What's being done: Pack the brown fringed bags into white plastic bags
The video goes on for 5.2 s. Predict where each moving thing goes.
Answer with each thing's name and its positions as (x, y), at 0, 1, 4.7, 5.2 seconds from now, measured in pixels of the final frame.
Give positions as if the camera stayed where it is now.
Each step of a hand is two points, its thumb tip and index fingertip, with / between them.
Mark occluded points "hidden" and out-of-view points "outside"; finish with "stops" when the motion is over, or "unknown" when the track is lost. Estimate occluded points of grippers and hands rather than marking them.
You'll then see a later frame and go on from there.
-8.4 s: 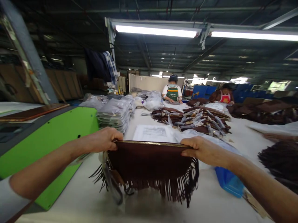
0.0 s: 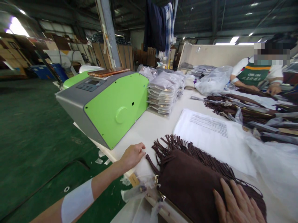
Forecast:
brown fringed bag: (201, 186) (200, 186) (197, 180) (203, 184)
left hand: (143, 154)/(146, 153) (141, 157)/(148, 151) (156, 151)/(173, 154) (191, 168)/(180, 151)

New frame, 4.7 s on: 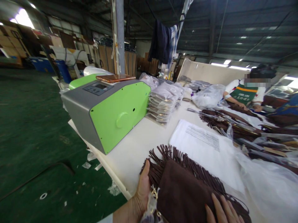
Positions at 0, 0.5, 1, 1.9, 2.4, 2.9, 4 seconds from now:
brown fringed bag: (191, 193) (197, 198) (200, 200) (193, 207) (200, 197) (204, 185) (202, 210)
left hand: (152, 160)/(169, 164) (185, 180)/(175, 162) (212, 218)/(192, 177) (166, 154)/(165, 157) (181, 153)/(181, 162) (192, 154)/(194, 165) outside

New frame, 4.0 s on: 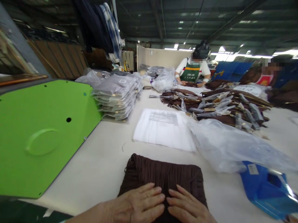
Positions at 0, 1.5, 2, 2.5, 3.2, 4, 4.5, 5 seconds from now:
brown fringed bag: (162, 189) (167, 178) stops
small clear plastic bag: hidden hidden (258, 213) (189, 199) (172, 211) (170, 172) (175, 172) (165, 177)
right hand: (176, 215)/(168, 209) (221, 153)/(221, 156) (267, 206)/(242, 203) (211, 207)/(186, 203) (179, 218)/(174, 215) (189, 179)/(192, 171) (188, 178)/(190, 169) (172, 177)/(166, 164)

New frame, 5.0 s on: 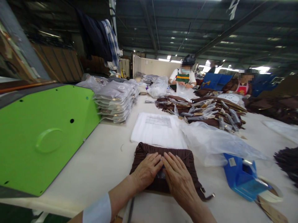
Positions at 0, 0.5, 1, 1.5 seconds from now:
small clear plastic bag: (162, 172) (156, 166) stops
left hand: (157, 168)/(164, 161) (143, 156)/(148, 151) outside/(97, 218) (86, 203)/(91, 188)

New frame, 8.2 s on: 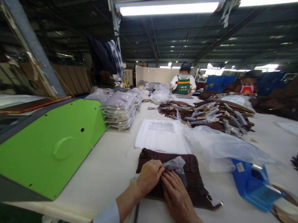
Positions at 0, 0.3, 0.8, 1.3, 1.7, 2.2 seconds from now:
brown fringed bag: (169, 177) (169, 177) (169, 177) (167, 178) (158, 179) (158, 179)
small clear plastic bag: (177, 173) (168, 171) (167, 169) (167, 172) (157, 175) (157, 175)
left hand: (162, 168)/(161, 171) (160, 172)/(163, 171) (133, 163)/(133, 167) (143, 167)/(144, 168) (128, 159)/(126, 162) (150, 148)/(149, 144)
right hand: (167, 187)/(160, 175) (170, 177)/(168, 165) (170, 178)/(168, 164) (168, 178)/(167, 163) (164, 161)/(163, 151) (163, 147)/(165, 146)

